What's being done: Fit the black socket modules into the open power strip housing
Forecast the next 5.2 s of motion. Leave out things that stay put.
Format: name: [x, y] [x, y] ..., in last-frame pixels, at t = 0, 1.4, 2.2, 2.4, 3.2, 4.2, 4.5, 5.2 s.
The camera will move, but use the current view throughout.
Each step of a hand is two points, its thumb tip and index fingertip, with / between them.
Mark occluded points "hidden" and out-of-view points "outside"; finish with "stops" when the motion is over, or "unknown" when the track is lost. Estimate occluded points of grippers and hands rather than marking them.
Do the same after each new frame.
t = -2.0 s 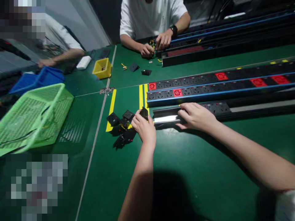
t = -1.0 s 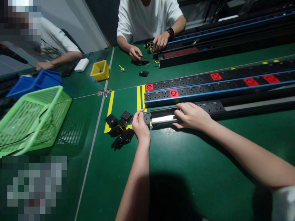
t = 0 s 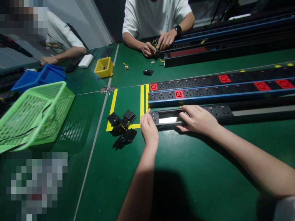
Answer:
black socket module: [154, 118] [171, 117] [179, 116] hidden hidden hidden hidden hidden
black socket module: [130, 117] [130, 117] [130, 117] [130, 117] [127, 118] [142, 115] [142, 115] [140, 113]
left hand: [148, 115]/[152, 110] [166, 116]/[163, 115] [157, 115]/[162, 115] [150, 114]/[153, 112] [144, 118]/[135, 109] [145, 117]/[141, 111] [149, 116]/[139, 110] [141, 110]/[132, 107]
right hand: [178, 125]/[182, 116] [178, 125]/[173, 105] [179, 126]/[171, 109] [179, 125]/[169, 116] [180, 124]/[182, 116] stops

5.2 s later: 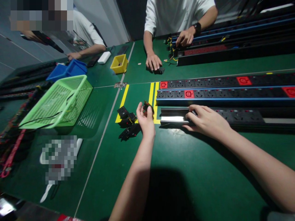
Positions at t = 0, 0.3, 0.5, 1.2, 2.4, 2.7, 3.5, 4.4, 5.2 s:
black socket module: [147, 109] [148, 111] [152, 109] [156, 115] [160, 115] [165, 116] [180, 116] [185, 117] hidden
left hand: [149, 106]/[141, 103] [144, 108]/[147, 103] [149, 106]/[151, 103] [152, 109]/[155, 107] [159, 112]/[160, 106] [165, 113]/[161, 106] [174, 116]/[171, 115] [172, 114]/[174, 113] [159, 108]/[163, 110]
right hand: [186, 124]/[188, 117] [186, 124]/[189, 117] [186, 124]/[189, 117] [186, 124]/[190, 117] [186, 124]/[188, 116] [186, 124]/[188, 115] [185, 125]/[182, 104] [186, 125]/[178, 110] [185, 124]/[186, 117]

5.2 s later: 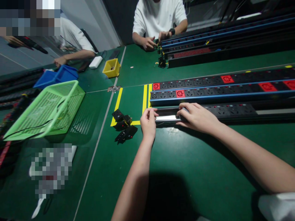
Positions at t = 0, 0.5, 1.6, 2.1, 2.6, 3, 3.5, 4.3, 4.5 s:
black socket module: [118, 115] [117, 114] [135, 112] [140, 114] [142, 109] [146, 115] [152, 116] stops
left hand: [153, 108]/[157, 110] [122, 113]/[115, 107] [138, 116]/[141, 111] [141, 116]/[141, 106] [142, 107]/[136, 104] [145, 109]/[144, 107] [151, 110]/[153, 107] [149, 110]/[151, 109] [148, 110]/[150, 109]
right hand: [178, 123]/[179, 115] [178, 122]/[181, 114] [178, 123]/[178, 110] [178, 123]/[178, 111] [178, 122]/[175, 107] stops

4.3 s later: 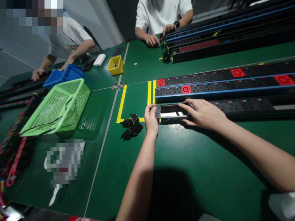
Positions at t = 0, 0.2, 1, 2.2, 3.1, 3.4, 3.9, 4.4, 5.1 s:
black socket module: [157, 112] [157, 112] [164, 112] [184, 112] [189, 113] hidden hidden hidden hidden
black socket module: [135, 118] [135, 118] [135, 118] [135, 118] [135, 118] [135, 118] [134, 118] [136, 117] [140, 110]
left hand: [154, 107]/[156, 106] [153, 107]/[155, 106] [167, 109]/[161, 102] [170, 109]/[166, 108] [161, 106]/[160, 106] [158, 105]/[156, 104] [138, 119]/[127, 115] [139, 118]/[133, 113] [144, 113]/[141, 105]
right hand: [184, 119]/[180, 104] [184, 118]/[180, 104] [185, 118]/[181, 99] [185, 120]/[177, 97] [184, 119]/[178, 113] [184, 120]/[183, 113] stops

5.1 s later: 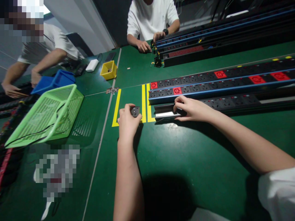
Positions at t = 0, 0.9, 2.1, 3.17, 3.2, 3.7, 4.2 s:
black socket module: [135, 112] [150, 113] [153, 112] [158, 112] [160, 112] [170, 113] [172, 111]
left hand: [139, 115]/[135, 107] [148, 107]/[149, 105] [152, 109]/[151, 105] [161, 111]/[154, 114] [162, 111]/[155, 114] [165, 110]/[157, 110] [160, 109]/[157, 110]
right hand: [177, 119]/[175, 112] [178, 119]/[175, 112] [177, 119]/[175, 110] [177, 120]/[168, 97] [177, 120]/[168, 98] [177, 120]/[166, 102] [177, 119]/[165, 106]

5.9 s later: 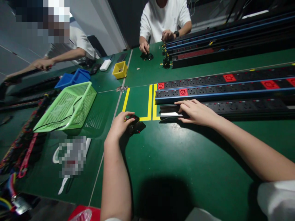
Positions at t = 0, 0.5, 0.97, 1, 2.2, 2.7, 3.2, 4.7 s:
black socket module: [134, 119] [154, 108] [157, 111] [157, 111] [164, 111] [167, 110] [177, 110] hidden
left hand: [134, 119]/[135, 114] [150, 104]/[151, 103] [153, 107]/[155, 106] [153, 107]/[155, 106] [164, 110]/[161, 102] [166, 110]/[158, 108] [166, 110]/[162, 111] [143, 112]/[143, 112]
right hand: [180, 119]/[181, 114] [180, 119]/[182, 113] [181, 119]/[182, 113] [181, 119]/[182, 113] [180, 118]/[180, 112] [180, 118]/[175, 104] [180, 118]/[172, 104] [180, 118]/[179, 112]

